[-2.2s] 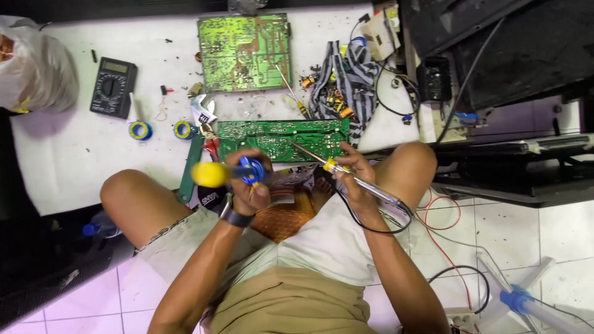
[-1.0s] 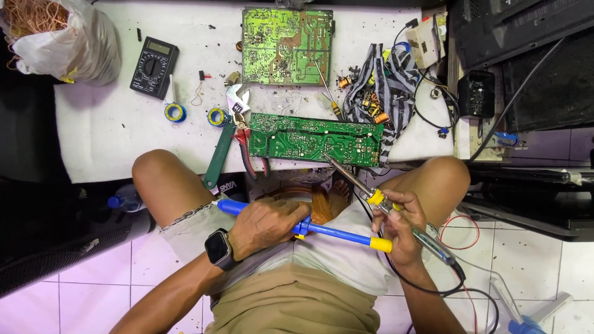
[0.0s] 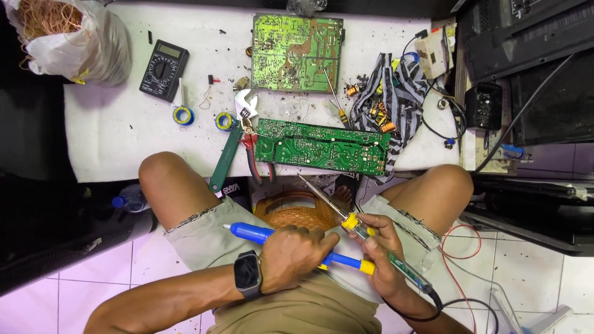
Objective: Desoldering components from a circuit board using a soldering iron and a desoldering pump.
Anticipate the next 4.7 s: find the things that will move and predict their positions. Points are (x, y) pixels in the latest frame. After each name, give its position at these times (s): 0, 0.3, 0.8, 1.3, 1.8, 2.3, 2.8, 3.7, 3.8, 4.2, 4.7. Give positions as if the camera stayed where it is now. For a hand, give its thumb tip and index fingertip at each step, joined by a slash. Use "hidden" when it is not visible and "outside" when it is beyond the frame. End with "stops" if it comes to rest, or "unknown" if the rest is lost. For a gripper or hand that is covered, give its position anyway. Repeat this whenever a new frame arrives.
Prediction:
blue and yellow desoldering pump: (299, 247) (298, 250) (311, 223) (284, 141) (302, 107) (298, 105) (307, 116) stops
soldering iron with yellow collar: (368, 237) (350, 240) (428, 198) (375, 189) (374, 192) stops
left hand: (318, 244)/(322, 244) (338, 248)/(333, 254) (312, 233)/(316, 215) (296, 155)/(286, 146) (308, 127)/(299, 109) (305, 121)/(305, 112) (313, 132)/(313, 120) (315, 134)/(314, 123) (315, 135)/(315, 122) stops
right hand: (368, 241)/(360, 218) (348, 243)/(341, 221) (432, 207)/(432, 182) (366, 183)/(370, 172) (364, 185)/(365, 177) (365, 184)/(367, 175) (363, 186)/(365, 176) stops

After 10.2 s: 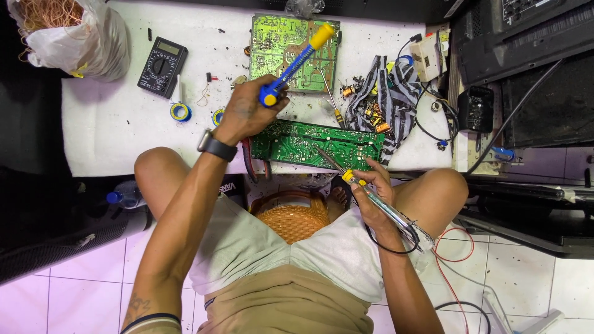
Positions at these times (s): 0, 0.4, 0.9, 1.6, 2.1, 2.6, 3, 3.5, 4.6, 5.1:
blue and yellow desoldering pump: (273, 92) (255, 139) (288, 238) (295, 202) (257, 153) (276, 161) (266, 164) stops
soldering iron with yellow collar: (364, 189) (387, 191) (369, 227) (383, 191) (364, 189) stops
left hand: (287, 106)/(287, 93) (259, 162)/(263, 129) (279, 231)/(292, 227) (304, 217)/(299, 196) (281, 165)/(263, 136) (300, 173)/(282, 146) (291, 178)/(274, 149) stops
right hand: (353, 184)/(356, 172) (381, 189)/(385, 177) (368, 230)/(365, 211) (375, 188)/(381, 175) (354, 187)/(355, 176) stops

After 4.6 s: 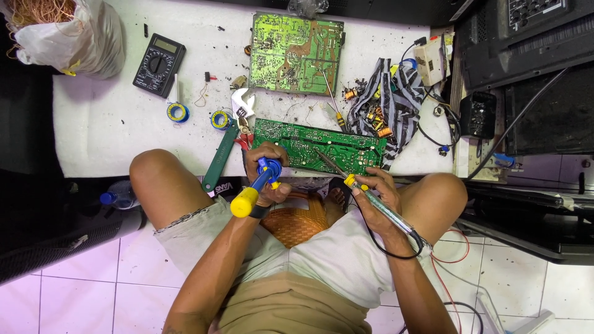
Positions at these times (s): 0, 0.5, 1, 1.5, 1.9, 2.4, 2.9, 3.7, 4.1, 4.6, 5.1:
blue and yellow desoldering pump: (267, 172) (266, 171) (266, 171) (267, 171) (261, 166) (262, 163) (284, 135) (292, 123) (307, 167) (260, 191) (276, 177)
soldering iron with yellow collar: (365, 193) (365, 193) (366, 193) (365, 192) (365, 191) (366, 193) (367, 193) (368, 192) (384, 195) (383, 197) (379, 195)
left hand: (292, 186)/(276, 157) (291, 186)/(276, 156) (289, 188)/(274, 157) (292, 187)/(276, 157) (283, 185)/(269, 153) (281, 180)/(267, 149) (301, 150)/(290, 121) (306, 139)/(299, 112) (331, 185)/(322, 154) (291, 184)/(277, 183) (295, 174)/(285, 176)
right hand: (355, 189)/(358, 177) (355, 191)/(357, 178) (355, 190)/(357, 178) (355, 189)/(358, 178) (356, 187)/(357, 176) (356, 189)/(357, 177) (357, 189)/(359, 177) (358, 188)/(359, 178) (377, 191)/(376, 181) (375, 190)/(375, 180) (370, 190)/(373, 178)

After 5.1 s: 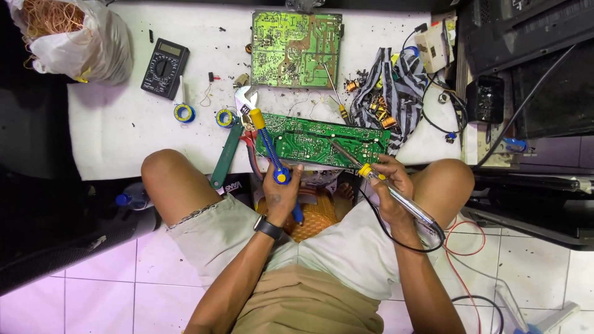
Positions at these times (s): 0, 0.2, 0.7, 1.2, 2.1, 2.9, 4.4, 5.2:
blue and yellow desoldering pump: (280, 172) (279, 170) (280, 169) (288, 173) (305, 242) (309, 230) (291, 113) (290, 122)
soldering iron with yellow collar: (382, 184) (378, 184) (368, 183) (373, 182) (383, 226) (370, 218) (348, 200) (335, 193)
left hand: (299, 168)/(289, 170) (297, 165)/(287, 169) (297, 162)/(291, 162) (303, 169)/(296, 168) (309, 234)/(316, 230) (342, 232)/(349, 221) (298, 133)/(299, 117) (293, 138)/(296, 123)
right hand: (373, 179)/(376, 168) (368, 179)/(373, 168) (357, 179)/(359, 167) (362, 179)/(365, 166) (384, 232)/(382, 209) (364, 220)/(365, 198) (340, 196)/(344, 183) (328, 191)/(331, 180)

